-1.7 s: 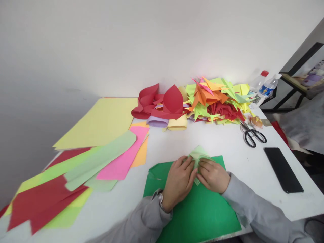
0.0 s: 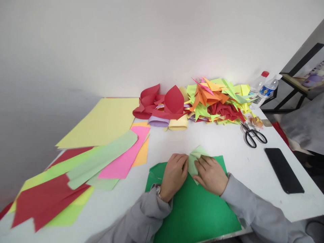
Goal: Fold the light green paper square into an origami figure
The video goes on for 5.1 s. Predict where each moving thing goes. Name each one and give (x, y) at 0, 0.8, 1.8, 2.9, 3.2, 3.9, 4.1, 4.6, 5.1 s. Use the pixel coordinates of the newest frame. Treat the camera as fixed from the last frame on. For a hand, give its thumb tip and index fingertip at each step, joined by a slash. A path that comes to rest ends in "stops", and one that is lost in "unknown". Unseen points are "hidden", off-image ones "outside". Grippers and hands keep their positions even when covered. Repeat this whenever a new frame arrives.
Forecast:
left hand: (187, 160)/(192, 159) (192, 156)/(193, 160) (192, 155)/(194, 157) (193, 157)/(191, 162) (193, 157)/(191, 163) (195, 160)/(193, 162) (195, 160)/(192, 164) (196, 161)/(195, 165) (198, 164)/(198, 167)
right hand: (192, 177)/(194, 162) (198, 171)/(197, 167) (204, 190)/(200, 183) (197, 183)/(195, 168) (197, 184)/(195, 169) (195, 187)/(194, 172) stops

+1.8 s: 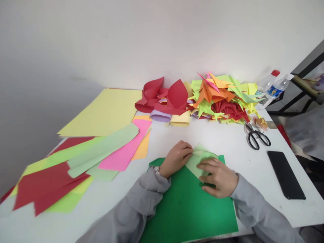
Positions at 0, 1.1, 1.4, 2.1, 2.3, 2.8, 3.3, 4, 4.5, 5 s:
left hand: (192, 152)/(195, 155) (194, 155)/(192, 160) (194, 155)/(191, 160) (196, 158)/(193, 160) (195, 158)/(192, 162) (197, 159)/(195, 163) (199, 162)/(199, 165) (200, 166)/(202, 167) (203, 168)/(206, 165) (207, 173)/(209, 168)
right hand: (202, 189)/(200, 181) (196, 182)/(195, 166) (196, 182)/(194, 167) (194, 185)/(194, 170) (194, 186)/(194, 170) (194, 184)/(193, 167) (193, 185)/(193, 168) (194, 185)/(194, 170) (193, 185)/(195, 174) (193, 184)/(194, 171)

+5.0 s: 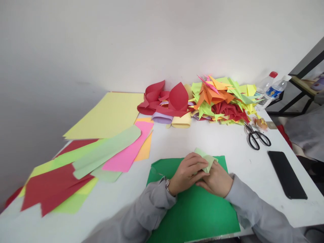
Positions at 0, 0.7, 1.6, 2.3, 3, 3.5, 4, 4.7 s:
left hand: (208, 173)/(210, 168) (207, 170)/(209, 170) (212, 175)/(212, 170) (210, 173)/(212, 171) (211, 174)/(212, 175) (208, 174)/(210, 165) (206, 169)/(210, 170) (208, 174)/(211, 175)
right hand: (194, 184)/(195, 172) (194, 184)/(196, 173) (194, 182)/(195, 172) (194, 182)/(196, 173) (195, 180)/(194, 171) (195, 182)/(193, 167) (194, 184)/(195, 171) (196, 178)/(194, 171)

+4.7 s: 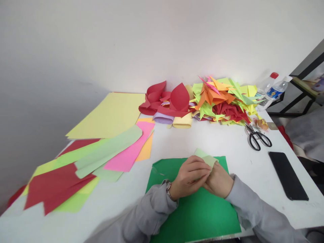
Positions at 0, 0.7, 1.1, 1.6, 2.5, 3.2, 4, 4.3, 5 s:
light green origami paper: (206, 160) (202, 162) (201, 163) (199, 164) (199, 164) (199, 163) (203, 161) stops
left hand: (209, 174)/(213, 175) (199, 163)/(202, 155) (194, 159)/(199, 159) (193, 156)/(196, 156) (187, 160)/(192, 160) (193, 157)/(192, 163) (201, 161)/(203, 163) (202, 164)/(205, 166) (205, 169)/(208, 172)

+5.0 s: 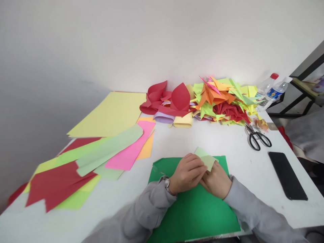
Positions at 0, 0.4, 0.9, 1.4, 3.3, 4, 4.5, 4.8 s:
left hand: (206, 169)/(208, 171) (208, 173)/(210, 175) (209, 177)/(212, 178) (208, 176)/(211, 176) (207, 180)/(212, 178) (199, 165)/(203, 163) (200, 167)/(202, 166) (199, 163)/(202, 162)
right hand: (196, 176)/(196, 169) (198, 174)/(196, 170) (199, 174)/(197, 172) (197, 175)/(194, 167) (198, 173)/(195, 170) (194, 179)/(196, 168) (196, 175)/(197, 165) (223, 157)/(217, 154)

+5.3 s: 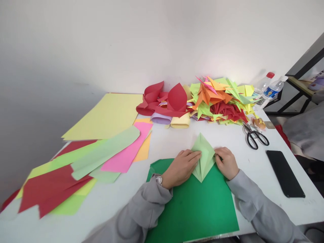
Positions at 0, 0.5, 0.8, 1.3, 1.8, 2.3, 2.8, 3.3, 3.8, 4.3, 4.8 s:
left hand: (197, 163)/(204, 157) (199, 164)/(209, 155) (199, 164)/(208, 155) (201, 151)/(204, 148) (201, 148)/(201, 141) (198, 147)/(199, 140) (200, 145)/(201, 135) (202, 148)/(201, 136) stops
right hand: (217, 155)/(211, 155) (213, 153)/(209, 151) (211, 153)/(208, 148) (210, 154)/(207, 148) (209, 155)/(206, 147) (207, 159)/(201, 149) (205, 161)/(201, 151) (205, 163)/(201, 156) (205, 162)/(201, 155) (205, 162)/(201, 155) (211, 156)/(207, 154)

